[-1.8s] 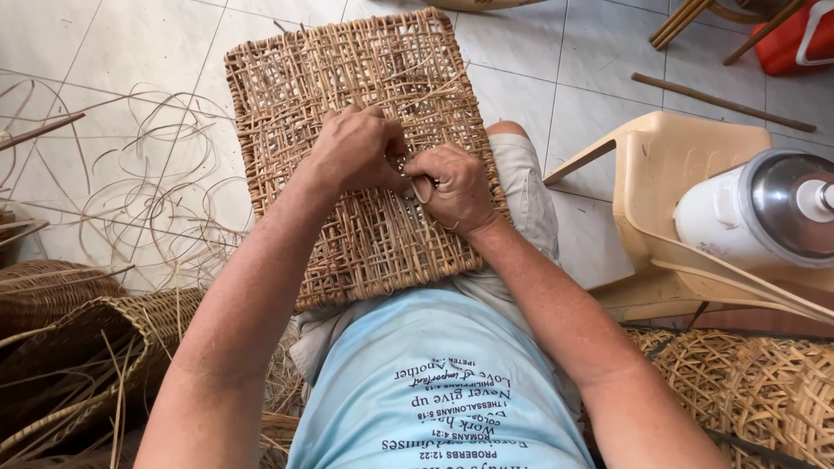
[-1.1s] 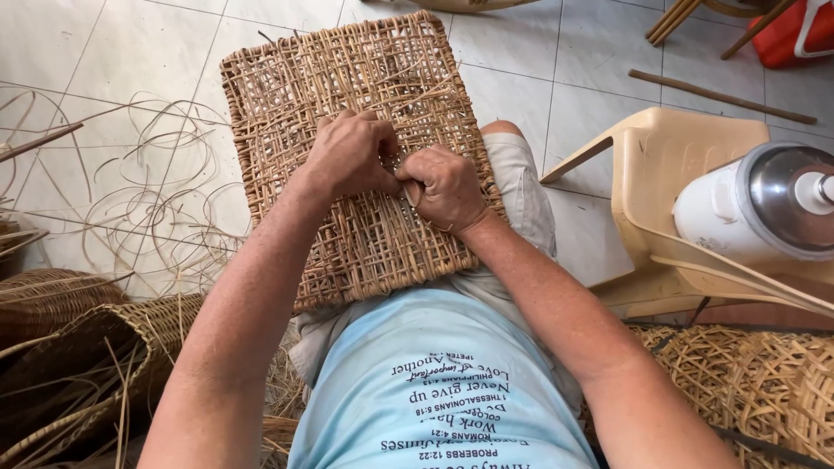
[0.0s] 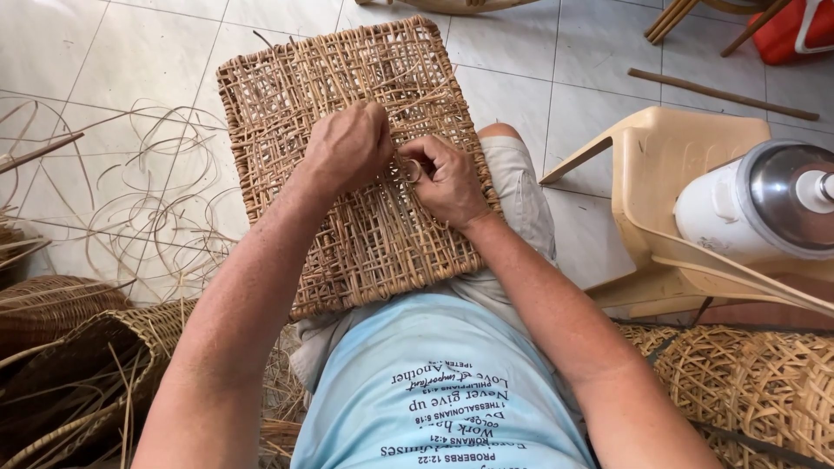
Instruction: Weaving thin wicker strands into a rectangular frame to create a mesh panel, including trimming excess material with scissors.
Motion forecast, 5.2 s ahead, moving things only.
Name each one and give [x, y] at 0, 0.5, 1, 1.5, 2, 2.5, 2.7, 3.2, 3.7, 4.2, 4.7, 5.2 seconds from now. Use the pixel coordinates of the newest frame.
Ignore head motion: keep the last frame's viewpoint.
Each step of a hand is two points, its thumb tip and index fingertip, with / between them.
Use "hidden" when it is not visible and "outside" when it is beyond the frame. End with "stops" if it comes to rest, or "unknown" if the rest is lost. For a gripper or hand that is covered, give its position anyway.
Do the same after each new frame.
thin wicker strand: [412, 172] [371, 122] [353, 134] [373, 118] [373, 118] [373, 118] [373, 118] [383, 112] [379, 107] [371, 97] [375, 65] [365, 84]
left hand: [381, 135]/[379, 142] [341, 46]/[340, 63] [327, 64]/[323, 51] [384, 190]/[384, 175] [380, 193]/[382, 185] [381, 176]/[382, 160] [365, 126]/[370, 97] [383, 92]/[385, 77] [373, 66]/[356, 30] [362, 50]/[362, 46] [370, 47]/[369, 39] [355, 60]/[350, 40]
right hand: [407, 163]/[399, 156] [411, 167]/[393, 158] [427, 150]/[422, 141] [409, 167]/[408, 151] [402, 160]/[418, 168] [433, 140]/[430, 147] [413, 157]/[409, 155] [415, 175]/[405, 162] [412, 177]/[401, 146] [382, 114]/[372, 92] [378, 118]/[376, 118] [384, 114]/[365, 89]

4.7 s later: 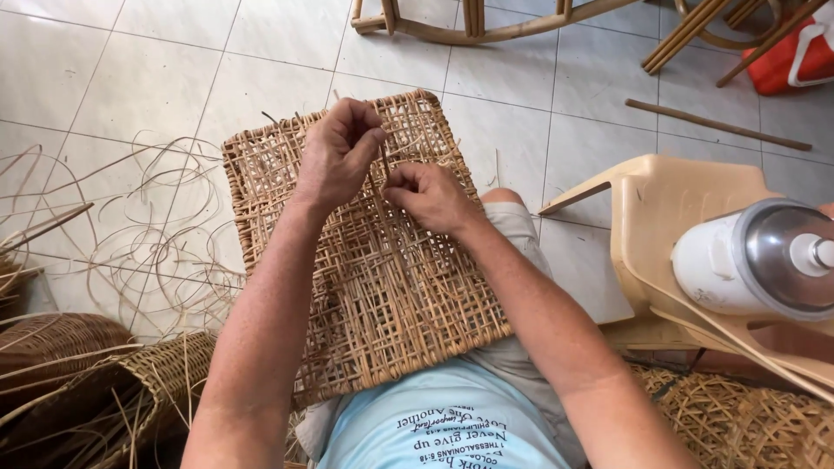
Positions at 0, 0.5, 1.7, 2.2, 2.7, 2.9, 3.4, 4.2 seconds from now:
thin wicker strand: [384, 159] [374, 172] [384, 182] [388, 176] [388, 190] [386, 187] [380, 183] [379, 183]
left hand: [379, 134]/[378, 128] [363, 140]/[358, 120] [388, 178]/[391, 168] [386, 176]/[386, 171] [381, 199]/[377, 189] [380, 198]/[377, 190] [377, 200]/[379, 192] [381, 202]/[377, 199]
right hand: [385, 197]/[384, 196] [391, 191]/[373, 172] [389, 195]/[388, 188] [397, 185]/[394, 181] [399, 193]/[394, 190] [402, 189]/[397, 187] [391, 188]/[389, 189] [388, 186]/[387, 187]

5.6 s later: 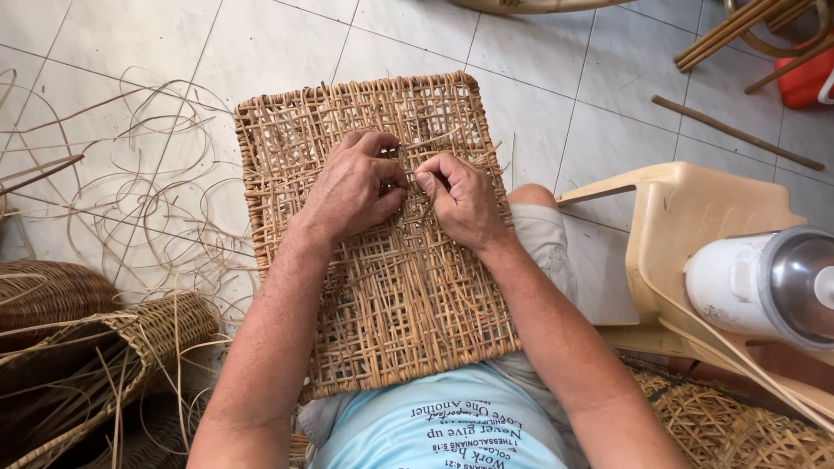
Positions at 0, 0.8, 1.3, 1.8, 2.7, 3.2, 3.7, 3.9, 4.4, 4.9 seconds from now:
left hand: [400, 196]/[400, 190] [402, 175]/[405, 160] [397, 181]/[392, 174] [394, 180]/[398, 170] [401, 180]/[401, 170] [407, 176]/[400, 170] [406, 179]/[402, 175] [401, 176]/[402, 176] [400, 182]/[405, 174] [389, 193]/[389, 188]
right hand: [420, 173]/[417, 179] [424, 179]/[414, 181] [429, 177]/[422, 180] [428, 179]/[423, 184] [431, 182]/[421, 176] [443, 176]/[433, 176] [438, 179]/[431, 179] [436, 177]/[429, 180] [432, 177]/[426, 177] [440, 178]/[429, 176]

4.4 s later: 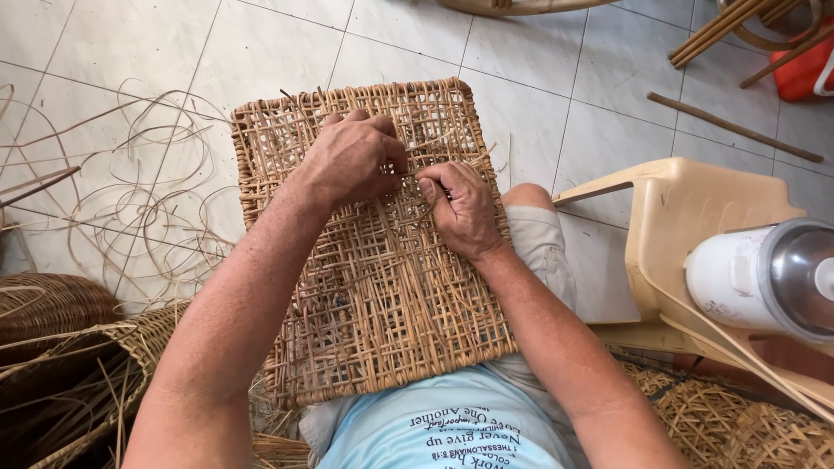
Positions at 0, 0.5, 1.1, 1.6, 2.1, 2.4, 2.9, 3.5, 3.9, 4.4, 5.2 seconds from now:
left hand: [394, 185]/[399, 177] [382, 195]/[383, 191] [388, 197]/[393, 182] [399, 191]/[395, 161] [399, 192]/[390, 166] [398, 192]/[394, 166] [390, 194]/[382, 180] [385, 198]/[395, 202] [384, 207]/[395, 202] stops

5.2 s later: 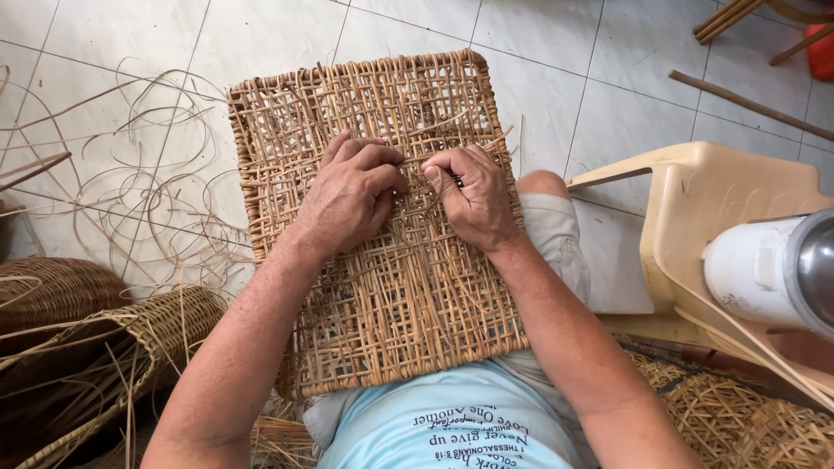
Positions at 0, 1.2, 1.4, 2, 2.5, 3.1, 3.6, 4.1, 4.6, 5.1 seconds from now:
thin wicker strand: [416, 162] [419, 162] [418, 162] [417, 163] [419, 161] [416, 166] [414, 177] [414, 175] [420, 186] [416, 170]
left hand: [394, 195]/[400, 194] [391, 189]/[402, 175] [389, 190]/[399, 177] [388, 192]/[400, 174] [395, 185]/[395, 162] [398, 179]/[398, 157] [415, 185]/[401, 164] [414, 187]/[398, 174] [410, 185]/[405, 165] [412, 145]/[404, 153]
right hand: [429, 168]/[426, 171] [434, 166]/[428, 168] [433, 166]/[426, 168] [431, 164]/[425, 168] [427, 166]/[427, 171] [421, 168]/[419, 176] [414, 182]/[413, 182] [416, 182]/[416, 181] [419, 182]/[419, 186] [422, 178]/[417, 185]

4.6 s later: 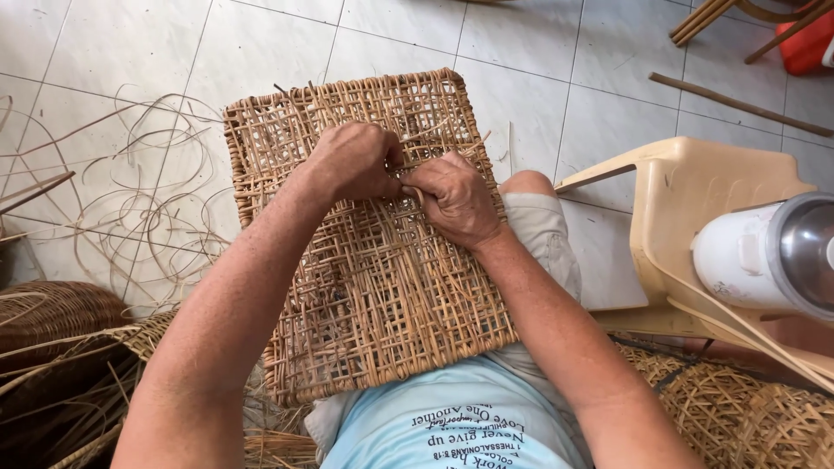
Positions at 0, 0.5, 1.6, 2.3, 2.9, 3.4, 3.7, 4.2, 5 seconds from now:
rectangular woven wicker panel: [369, 231] [371, 232] [385, 228] [369, 227] [440, 190] [514, 165] [414, 256] [391, 243] [387, 252]
left hand: [399, 190]/[393, 172] [399, 152]/[392, 160] [335, 265]/[356, 232] [248, 277]/[255, 249] [340, 152]/[322, 125] unknown
right hand: [407, 187]/[407, 191] [410, 182]/[405, 189] [480, 173]/[474, 142] [460, 195]/[458, 162] [507, 257]/[518, 220] [604, 329]/[593, 285] [546, 311]/[523, 292] [520, 324]/[519, 279] [540, 340]/[548, 268]

